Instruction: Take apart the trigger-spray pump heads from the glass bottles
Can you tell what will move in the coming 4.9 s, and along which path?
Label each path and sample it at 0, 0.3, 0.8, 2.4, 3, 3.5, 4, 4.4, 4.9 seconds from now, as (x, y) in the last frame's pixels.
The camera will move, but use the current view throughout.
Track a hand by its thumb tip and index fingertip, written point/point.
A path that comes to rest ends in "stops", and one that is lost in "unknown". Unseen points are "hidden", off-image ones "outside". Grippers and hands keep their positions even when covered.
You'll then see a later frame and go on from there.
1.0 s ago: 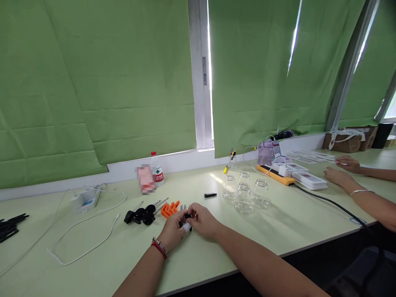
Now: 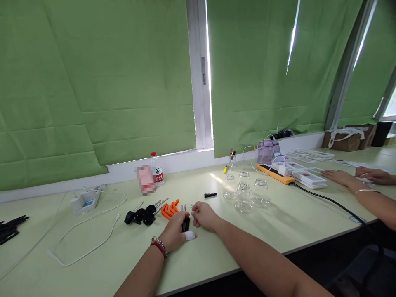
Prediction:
black plastic nozzle tube: (210, 195) (210, 195) (208, 199) (210, 197) (205, 204) (206, 203) (208, 203) stops
left hand: (194, 236)/(192, 218) (195, 235)/(192, 219) (195, 232)/(191, 218) (193, 226)/(194, 226) (192, 227)/(195, 219) (192, 225)/(194, 220) (192, 226)/(193, 220) (192, 225)/(193, 220) (191, 228)/(193, 214)
right hand: (193, 213)/(193, 211) (215, 198)/(211, 193) (212, 201)/(205, 198) (215, 200)/(211, 202) (211, 206)/(203, 206) (208, 208)/(201, 210) (206, 207)/(199, 207) (208, 207)/(203, 206) (210, 208)/(206, 207)

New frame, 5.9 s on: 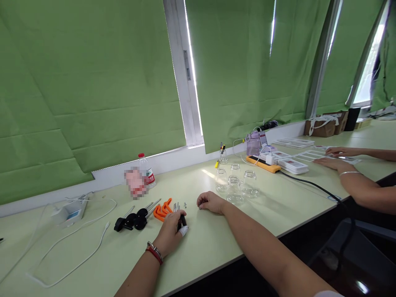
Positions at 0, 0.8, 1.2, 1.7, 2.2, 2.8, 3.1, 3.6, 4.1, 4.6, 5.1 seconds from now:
left hand: (185, 227)/(187, 216) (185, 228)/(186, 216) (185, 227)/(187, 216) (185, 228)/(187, 216) (185, 227)/(187, 216) (185, 227)/(187, 212) (187, 224)/(188, 204) (188, 223)/(189, 203) (187, 224)/(190, 213) (187, 225)/(190, 217) (187, 225)/(189, 220)
right hand: (202, 208)/(198, 206) (202, 201)/(200, 199) (201, 204)/(199, 204) (199, 209)/(198, 210) (199, 210)/(199, 210) (196, 207)/(196, 208) (188, 210)/(189, 210) (188, 213)/(189, 211) (203, 201)/(202, 194) (190, 200)/(187, 198) (189, 207)/(186, 206)

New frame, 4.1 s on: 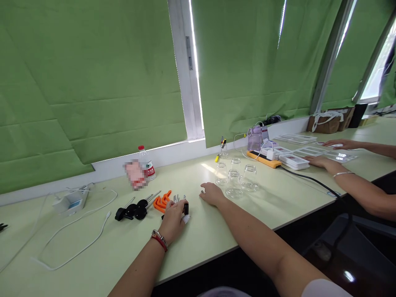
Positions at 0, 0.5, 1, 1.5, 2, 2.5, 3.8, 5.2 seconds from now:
black plastic nozzle tube: hidden hidden hidden hidden (184, 206) (193, 214) (190, 215) hidden
bunch of black plastic tubes: (186, 210) (186, 210) (185, 209) (185, 211) (182, 212) (175, 217) (185, 216) (185, 214)
left hand: (186, 215)/(189, 206) (186, 216)/(189, 209) (186, 217)/(188, 212) (186, 216)/(186, 215) (187, 216)/(186, 206) (183, 230)/(181, 211) (195, 226)/(191, 207) (162, 198)/(165, 197)
right hand: (202, 194)/(201, 187) (189, 193)/(186, 191) (188, 200)/(185, 198) (187, 206)/(184, 204) (184, 209)/(184, 204) (188, 207)/(190, 205) (190, 210)/(191, 207) (172, 242)/(167, 221)

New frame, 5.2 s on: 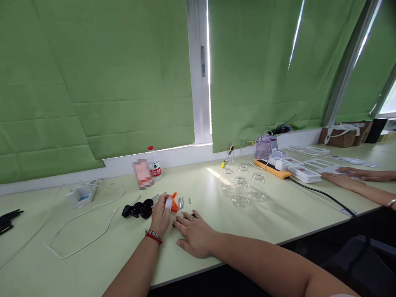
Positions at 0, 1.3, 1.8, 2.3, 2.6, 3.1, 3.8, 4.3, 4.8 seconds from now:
bunch of black plastic tubes: (192, 216) (203, 192) (203, 193) (203, 193) (202, 193) (202, 192) (211, 195) stops
left hand: (169, 198)/(172, 198) (174, 206)/(171, 199) (183, 208)/(176, 197) (186, 206)/(182, 197) (188, 202)/(183, 198) (183, 200)/(180, 196) (187, 207)/(191, 201) stops
right hand: (178, 243)/(173, 222) (201, 200)/(201, 190) (201, 201)/(200, 190) (201, 201)/(200, 190) (201, 200)/(200, 190) (201, 200)/(199, 191) (194, 208)/(190, 197) (191, 212)/(189, 199) (191, 211)/(190, 197)

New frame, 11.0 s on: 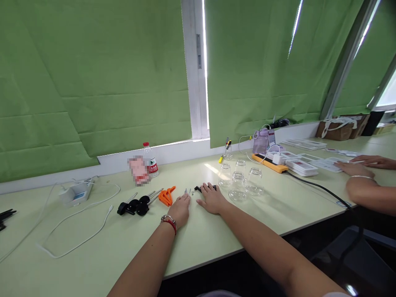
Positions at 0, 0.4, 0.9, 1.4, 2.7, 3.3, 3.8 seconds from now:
bunch of orange spray triggers: (166, 196) (166, 196) (166, 196) (171, 191) (173, 193) stops
left hand: (185, 208)/(191, 197) (182, 205)/(189, 198) (183, 203)/(189, 199) (181, 200)/(173, 191) (196, 238)/(194, 211) (202, 248)/(200, 221) (187, 258)/(191, 228)
right hand: (197, 200)/(201, 186) (198, 198)/(200, 185) (198, 197)/(198, 185) (197, 198)/(198, 183) (207, 246)/(198, 216) unknown

